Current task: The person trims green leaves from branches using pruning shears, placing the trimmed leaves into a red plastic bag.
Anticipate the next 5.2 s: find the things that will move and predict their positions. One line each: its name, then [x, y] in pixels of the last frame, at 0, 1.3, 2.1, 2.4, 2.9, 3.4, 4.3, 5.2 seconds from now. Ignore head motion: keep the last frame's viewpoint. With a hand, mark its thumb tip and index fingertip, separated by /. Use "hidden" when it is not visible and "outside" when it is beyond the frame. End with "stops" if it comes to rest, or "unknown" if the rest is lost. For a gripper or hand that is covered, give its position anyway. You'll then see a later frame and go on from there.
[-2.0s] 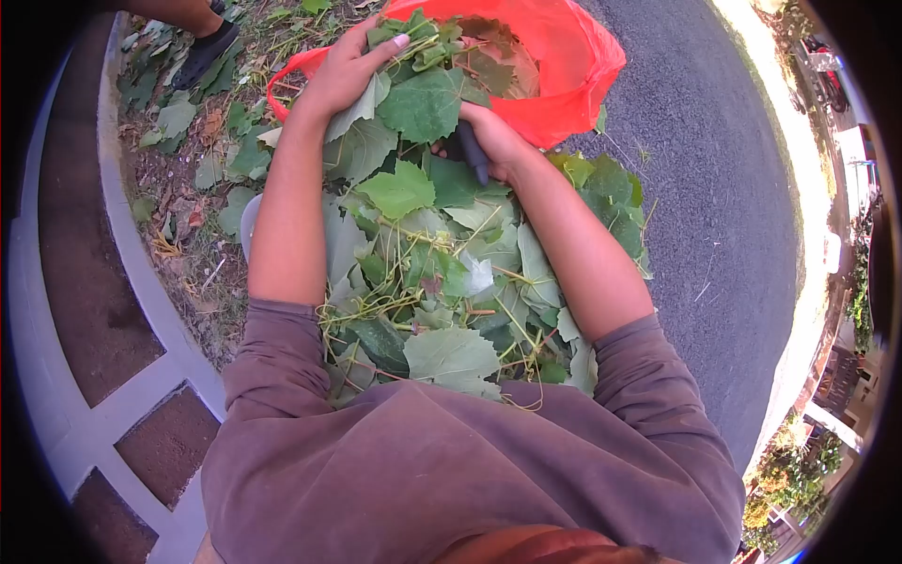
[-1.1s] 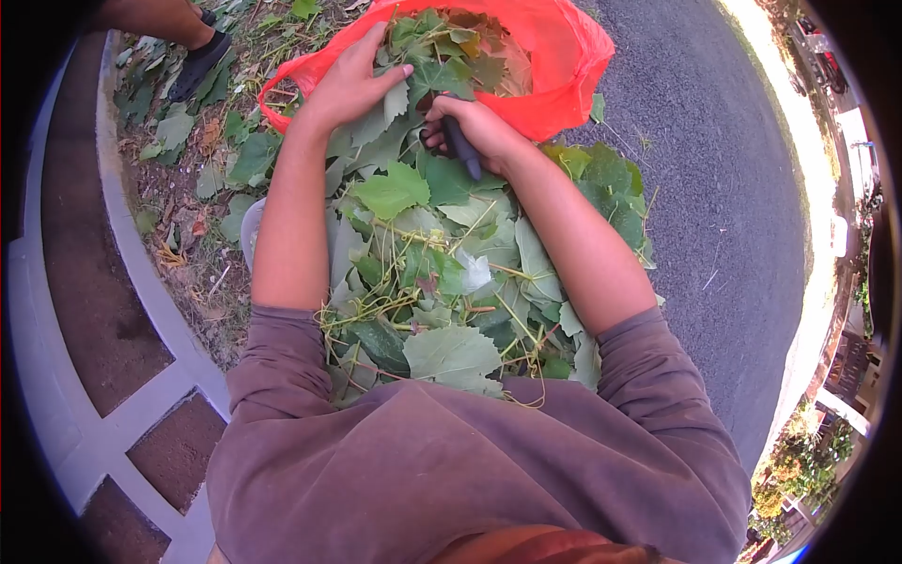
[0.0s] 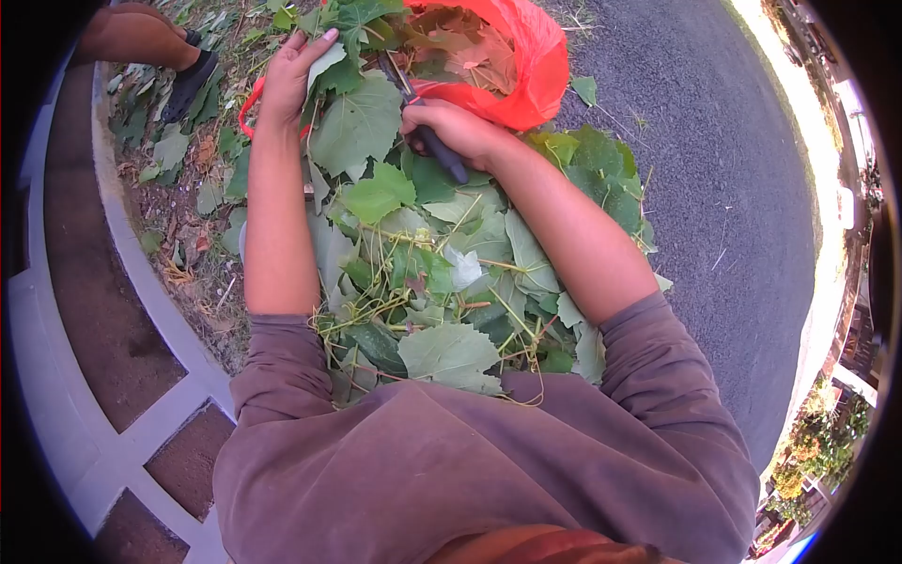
bunch of leafy green vine cuttings: [350, 68] [384, 70] [390, 91] [385, 90] [389, 85] [384, 92] [382, 91] [364, 82]
left hand: [331, 33]/[333, 21] [381, 59]/[382, 41] [388, 79]/[395, 74] [384, 74]/[390, 65] [383, 72]/[386, 59] [383, 78]/[389, 66] [381, 67]/[381, 54] [353, 70]/[355, 38]
right hand: [401, 122]/[402, 135] [410, 108]/[407, 123] [411, 122]/[413, 130] [407, 118]/[408, 125] [399, 109]/[398, 121] [405, 123]/[413, 129] [403, 106]/[416, 122] [403, 106]/[408, 126]

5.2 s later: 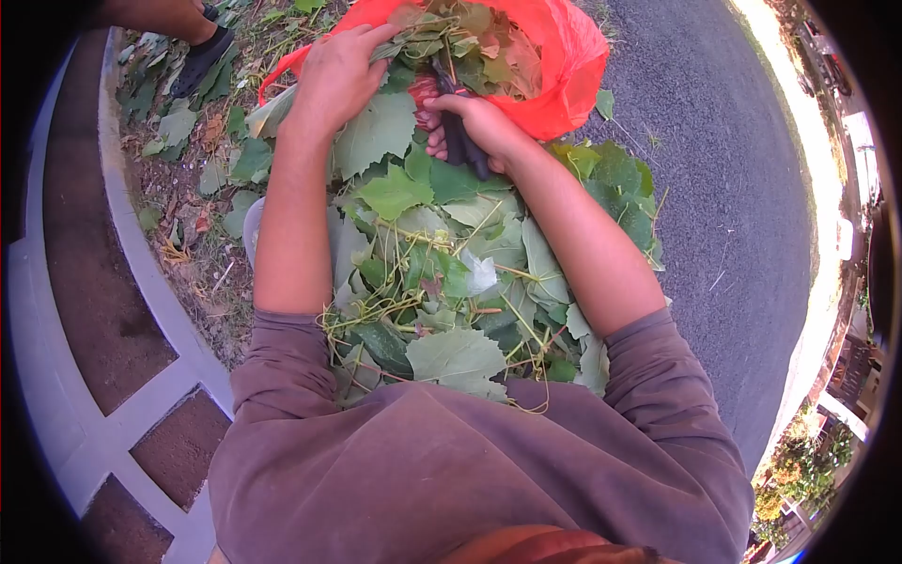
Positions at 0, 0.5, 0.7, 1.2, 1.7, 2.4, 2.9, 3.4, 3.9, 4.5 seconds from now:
black-handled pruning shears: [452, 110] [448, 117] [445, 121] [464, 108] [456, 105] [455, 119] [464, 107] [464, 120] [471, 109] [458, 107]
bunch of leafy green vine cuttings: [392, 73] [390, 77] [389, 81] [403, 74] [391, 69] [399, 101] [401, 102] [402, 98] [399, 100] [390, 77]
left hand: [382, 60]/[388, 26] [380, 57]/[406, 34] [373, 60]/[395, 31] [404, 69]/[434, 48] [387, 39]/[377, 15] [408, 65]/[421, 54] [417, 69]/[423, 57] [403, 67]/[407, 54] [408, 74]/[422, 69] [378, 50]/[395, 46]
right hand: [428, 102]/[431, 123] [427, 108]/[427, 126] [424, 116]/[423, 131] [438, 86]/[439, 108] [435, 89]/[438, 107] [435, 105]/[429, 118] [435, 103]/[433, 110] [441, 103]/[433, 112] [429, 98]/[432, 108] [436, 93]/[428, 105]

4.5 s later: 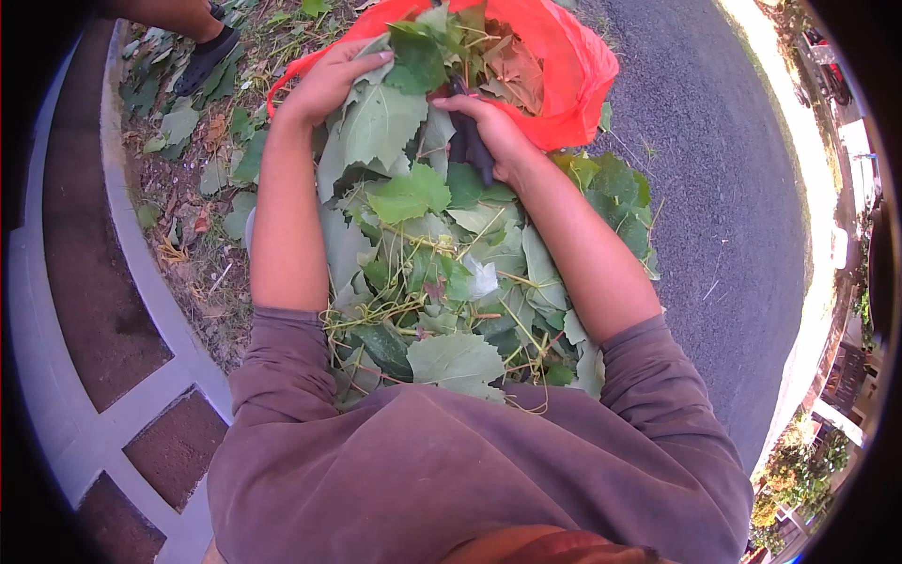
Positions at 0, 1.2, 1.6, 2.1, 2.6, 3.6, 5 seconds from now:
bunch of leafy green vine cuttings: [397, 85] [401, 77] [413, 96] [410, 100] [415, 102] [400, 113] [414, 73]
left hand: [387, 58]/[403, 55] [382, 34]/[372, 31] [415, 54]/[408, 48] [417, 58]/[419, 57] [432, 71]/[432, 67] [416, 82]/[424, 77] [412, 44]/[405, 21]
right hand: [442, 102]/[434, 113] [437, 121]/[426, 129] [441, 118]/[432, 128] [440, 116]/[429, 127] [433, 117]/[430, 124] [429, 124]/[422, 132] [436, 115]/[431, 128]

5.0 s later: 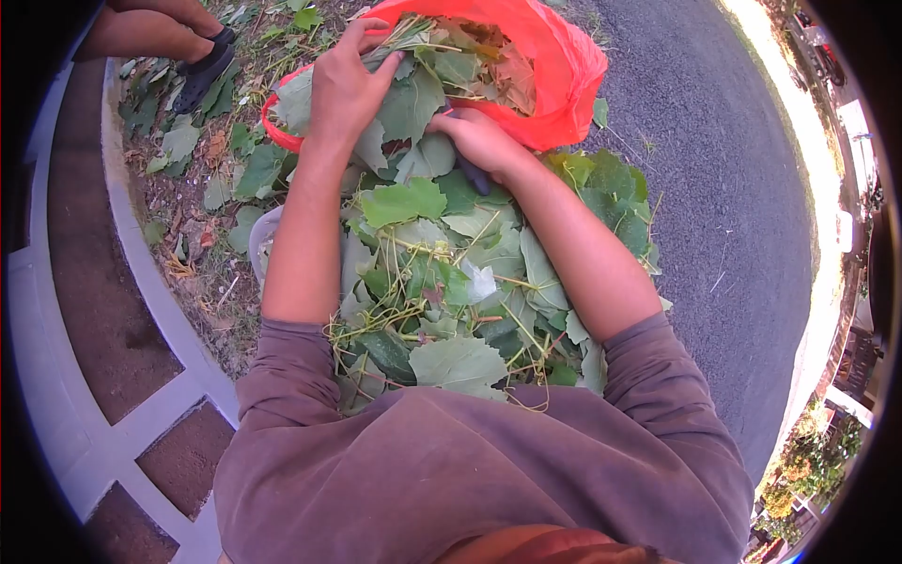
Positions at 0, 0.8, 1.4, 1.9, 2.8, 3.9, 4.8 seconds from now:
bunch of leafy green vine cuttings: [403, 82] [411, 91] [423, 94] [410, 107] [421, 105] [390, 124] [391, 97]
left hand: [399, 54]/[390, 31] [428, 86]/[436, 66] [442, 86]/[431, 52] [415, 86]/[409, 67] [427, 97]/[421, 80] [416, 109]/[418, 103] [403, 63]/[408, 48]
right hand: [428, 122]/[425, 135] [430, 113]/[427, 119] [430, 122]/[436, 122] [434, 118]/[429, 130] [439, 115]/[432, 129] [414, 140]/[424, 146] [422, 128]/[428, 131]

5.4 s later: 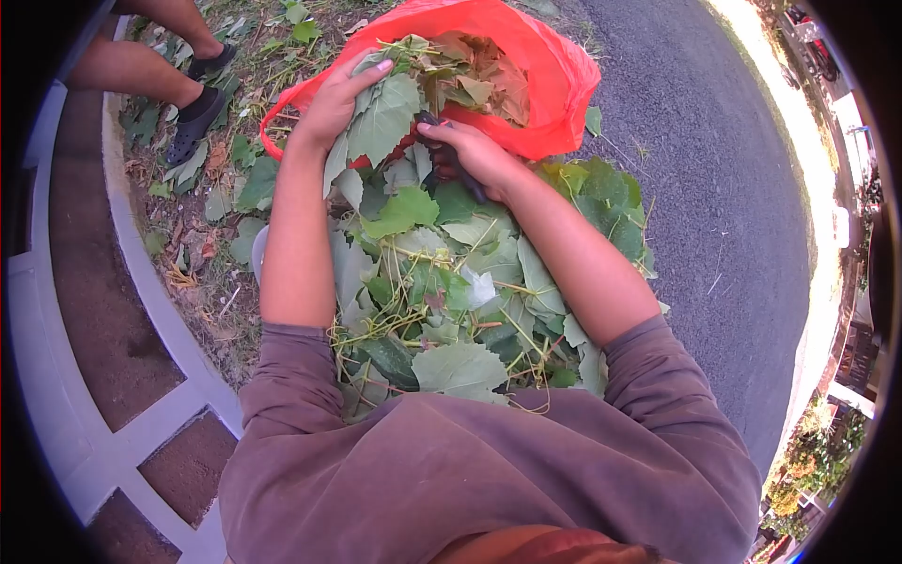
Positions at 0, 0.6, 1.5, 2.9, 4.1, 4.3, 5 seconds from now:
black-handled pruning shears: [435, 137] [443, 133] [448, 132] [449, 134] [456, 125] [456, 125] [454, 132]
bunch of leafy green vine cuttings: [383, 107] [397, 119] [397, 124] [403, 115] [417, 115] [416, 106] [418, 114]
left hand: [381, 60]/[394, 52] [413, 84]/[420, 76] [419, 98]/[424, 107] [401, 74]/[398, 72] [421, 83]/[414, 72] [417, 86]/[411, 68] [413, 91]/[416, 74]
right hand: [421, 126]/[419, 139] [434, 129]/[427, 137] [423, 139]/[423, 140] [432, 145]/[432, 142] [433, 127]/[425, 129] [435, 129]/[428, 129] [435, 139]/[434, 144]

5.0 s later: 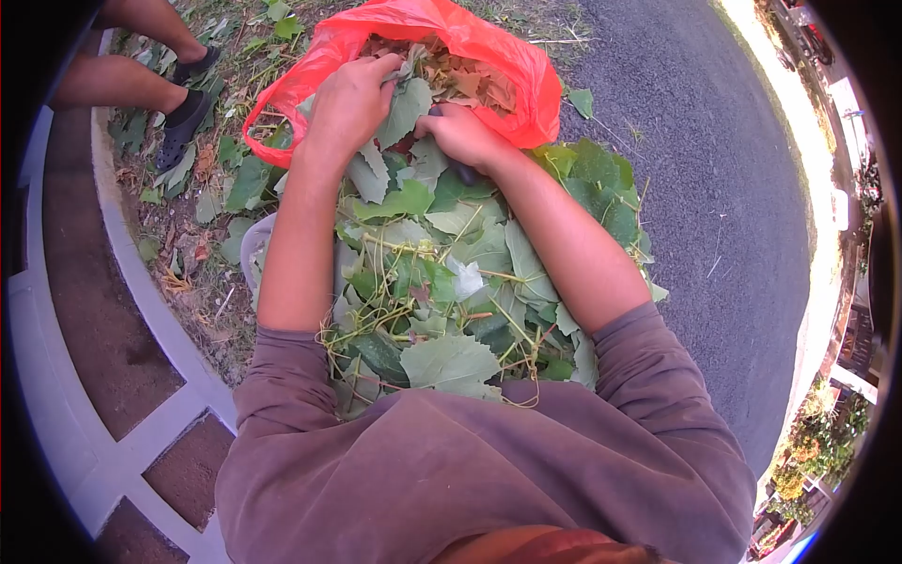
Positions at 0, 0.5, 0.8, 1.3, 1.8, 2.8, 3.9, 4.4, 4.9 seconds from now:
bunch of leafy green vine cuttings: [397, 103] [399, 96] [400, 98] [393, 104] [405, 90] [394, 104] [384, 82] [412, 86] [375, 64]
left hand: [392, 80]/[394, 63] [403, 74]/[397, 54] [401, 78]/[398, 61] [388, 92]/[402, 67] [412, 63]/[395, 49] [396, 86]/[403, 68] [374, 47]/[366, 40] [425, 83]/[413, 57] [370, 57]/[371, 39]

